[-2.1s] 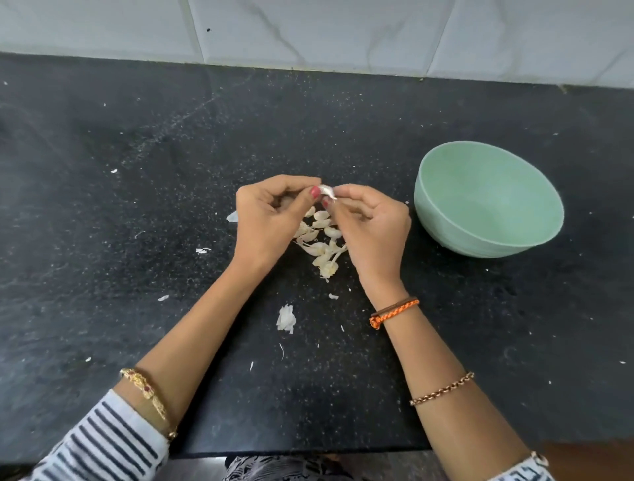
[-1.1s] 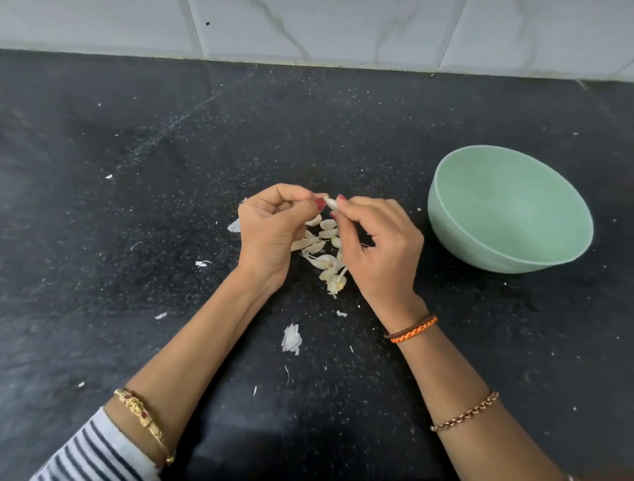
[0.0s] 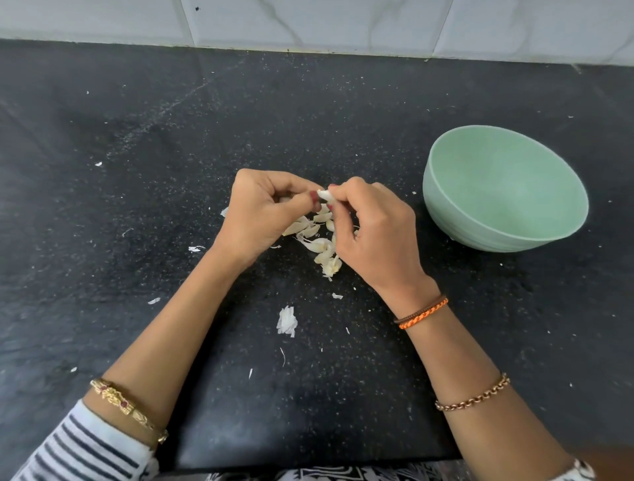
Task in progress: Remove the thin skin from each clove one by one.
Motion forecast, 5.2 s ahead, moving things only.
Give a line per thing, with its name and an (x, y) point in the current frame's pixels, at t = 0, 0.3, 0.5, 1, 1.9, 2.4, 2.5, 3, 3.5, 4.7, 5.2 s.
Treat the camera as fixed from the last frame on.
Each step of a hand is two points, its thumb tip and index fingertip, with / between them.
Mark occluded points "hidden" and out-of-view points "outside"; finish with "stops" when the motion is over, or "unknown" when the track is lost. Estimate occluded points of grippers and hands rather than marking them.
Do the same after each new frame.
small white garlic clove: (325, 195) (321, 193) (324, 197) (333, 194) (326, 195) (338, 183) (333, 188) (328, 202) (333, 194) (328, 200) (340, 188)
left hand: (323, 193)/(334, 188) (308, 196)/(327, 194) (310, 198)/(324, 195) (300, 187)/(314, 173) (314, 199)/(327, 201) (318, 178)/(311, 174) (323, 182)/(316, 184) (317, 196)/(321, 196) (318, 197)/(327, 195) (318, 198)/(320, 217) (315, 180)/(314, 195)
right hand: (337, 193)/(336, 198) (351, 176)/(337, 194) (343, 192)/(332, 195) (335, 203)/(329, 195) (332, 198)/(332, 198) (336, 191)/(333, 186) (333, 194)/(333, 189) (336, 195)/(337, 199) (336, 196)/(331, 184) (326, 205)/(324, 198) (343, 192)/(333, 179)

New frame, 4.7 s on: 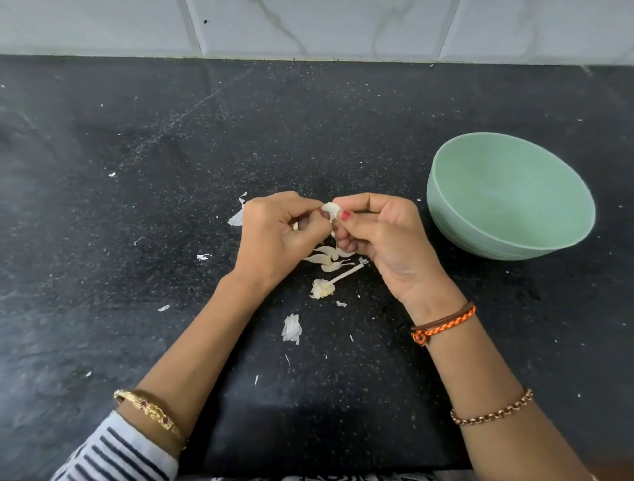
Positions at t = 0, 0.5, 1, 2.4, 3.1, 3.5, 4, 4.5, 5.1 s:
small white garlic clove: (332, 209) (343, 198) (337, 201) (339, 203) (335, 211) (337, 215) (337, 212) (350, 196) (341, 206)
left hand: (322, 208)/(324, 225) (320, 190)/(318, 204) (323, 201)/(333, 203) (331, 208)/(338, 191) (325, 219)/(321, 227) (326, 223)/(324, 228) (327, 221)/(322, 232) (338, 212)/(332, 207) (338, 205)/(335, 210)
right hand: (331, 214)/(328, 208) (347, 201)/(336, 189) (338, 204)/(329, 192) (343, 203)/(343, 182) (337, 210)/(335, 196) (336, 224)/(338, 214) (337, 221)/(336, 209) (354, 198)/(340, 189) (334, 208)/(336, 199)

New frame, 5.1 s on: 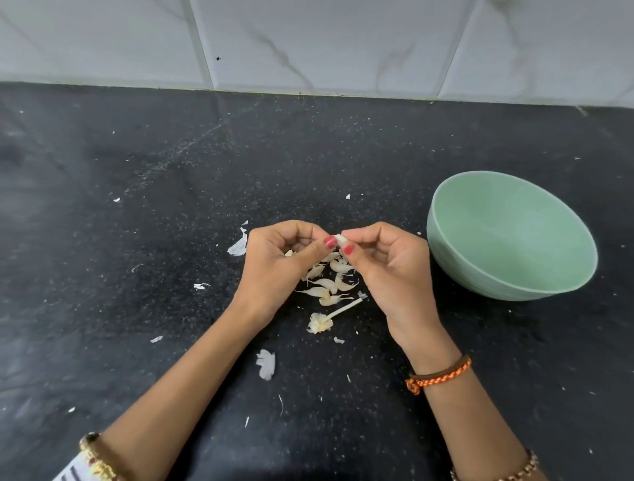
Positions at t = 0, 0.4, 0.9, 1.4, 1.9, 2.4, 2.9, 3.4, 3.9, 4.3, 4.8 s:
small white garlic clove: (341, 241) (342, 244) (355, 229) (339, 237) (340, 248) (341, 248) (352, 235) (342, 233) (336, 240) (358, 225) (340, 235)
left hand: (337, 240)/(334, 244) (335, 242)/(333, 245) (323, 224)/(323, 244) (332, 240)/(343, 237) (336, 245)/(345, 241) (331, 250)/(342, 252) (307, 231)/(302, 248) (329, 235)/(337, 235) (324, 246)/(340, 254) (308, 229)/(303, 253) (329, 235)/(335, 241)
right hand: (334, 242)/(336, 234) (333, 246)/(337, 240) (352, 238)/(354, 227) (349, 230)/(340, 222) (349, 237)/(339, 236) (349, 238)/(340, 237) (352, 231)/(343, 231) (347, 234)/(340, 215) (348, 236)/(339, 227) (353, 228)/(350, 216) (341, 237)/(337, 229)

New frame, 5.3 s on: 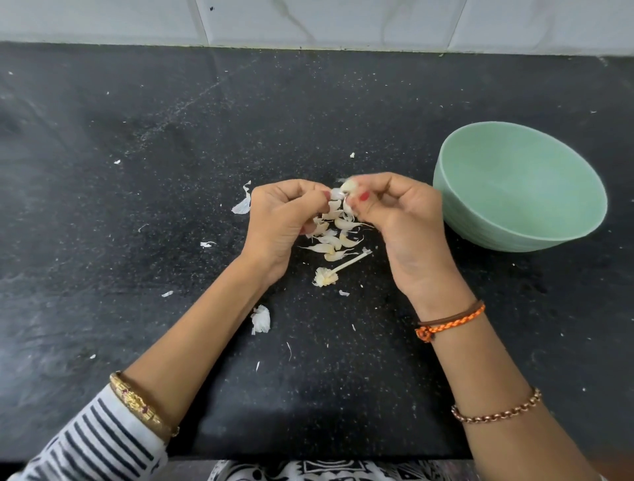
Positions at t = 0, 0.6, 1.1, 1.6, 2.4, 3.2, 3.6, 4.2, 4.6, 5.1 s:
small white garlic clove: (349, 186) (346, 190) (350, 189) (353, 180) (348, 190) (339, 190) (347, 190) (332, 188) (329, 188) (342, 190)
left hand: (326, 197)/(327, 205) (337, 187)/(337, 195) (345, 189)/(344, 207) (326, 187)/(307, 229) (340, 190)/(351, 181) (322, 199)/(318, 211) (324, 177)/(314, 213) (327, 178)/(335, 190) (320, 172)/(329, 185) (320, 180)/(331, 180)
right hand: (345, 192)/(345, 184) (343, 198)/(343, 183) (345, 195)/(348, 183) (356, 187)/(346, 176) (355, 186)/(346, 179) (341, 195)/(336, 176) (351, 191)/(340, 172) (340, 201)/(336, 191) (341, 189)/(332, 170) (352, 183)/(347, 178)

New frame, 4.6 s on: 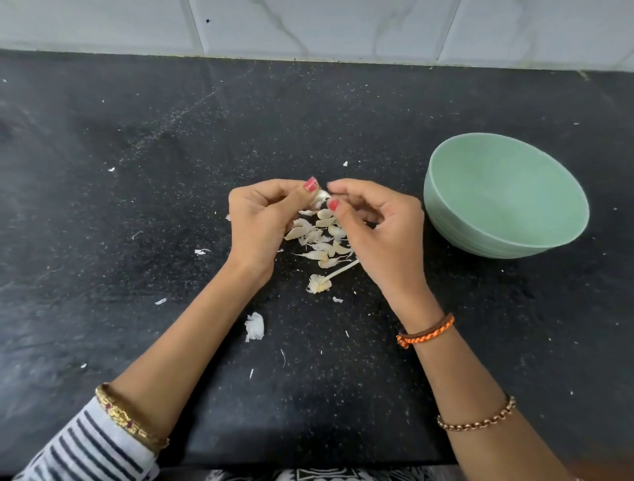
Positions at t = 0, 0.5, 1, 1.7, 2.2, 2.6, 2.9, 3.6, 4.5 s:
small white garlic clove: (322, 196) (336, 198) (339, 205) (327, 209) (332, 202) (328, 207) (327, 212) (327, 207) (313, 195)
left hand: (313, 180)/(323, 193) (314, 188)/(324, 188) (332, 199)/(336, 188) (330, 193)/(336, 213) (329, 189)/(332, 194) (323, 180)/(330, 217) (329, 192)/(328, 235) (313, 181)/(324, 193) (301, 171)/(291, 211)
right hand: (334, 197)/(325, 178) (345, 191)/(340, 186) (341, 203)/(339, 206) (351, 200)/(344, 216) (333, 192)/(334, 201) (332, 193)/(335, 212) (334, 189)/(346, 222) (335, 186)/(338, 216) (389, 168)/(369, 184)

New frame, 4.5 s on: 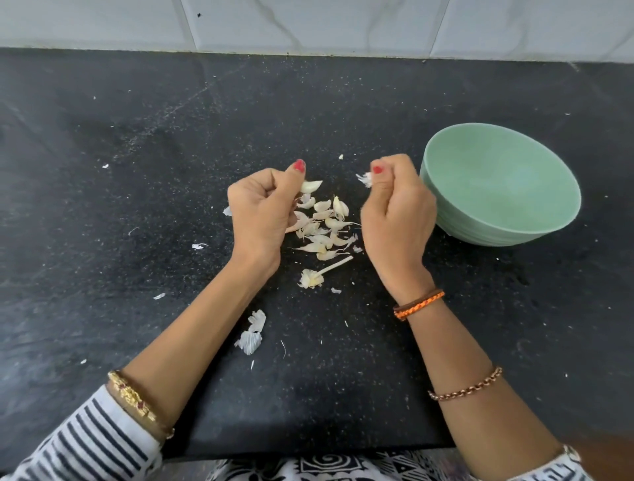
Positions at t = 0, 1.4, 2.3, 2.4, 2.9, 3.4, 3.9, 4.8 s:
small white garlic clove: (310, 186) (340, 178) (335, 187) (337, 186) (337, 192) (329, 194) (331, 191) (334, 184)
left hand: (297, 164)/(288, 203) (320, 181)/(325, 198) (326, 188)/(332, 173) (325, 190)/(331, 167) (326, 193)/(331, 170) (317, 195)/(324, 190) (322, 191)/(332, 196) (295, 194)/(297, 209)
right hand: (385, 157)/(365, 175) (341, 183)/(336, 171) (335, 194)/(343, 170) (341, 192)/(344, 169) (342, 188)/(336, 177) (330, 193)/(325, 184) (336, 192)/(334, 179) (334, 189)/(329, 184)

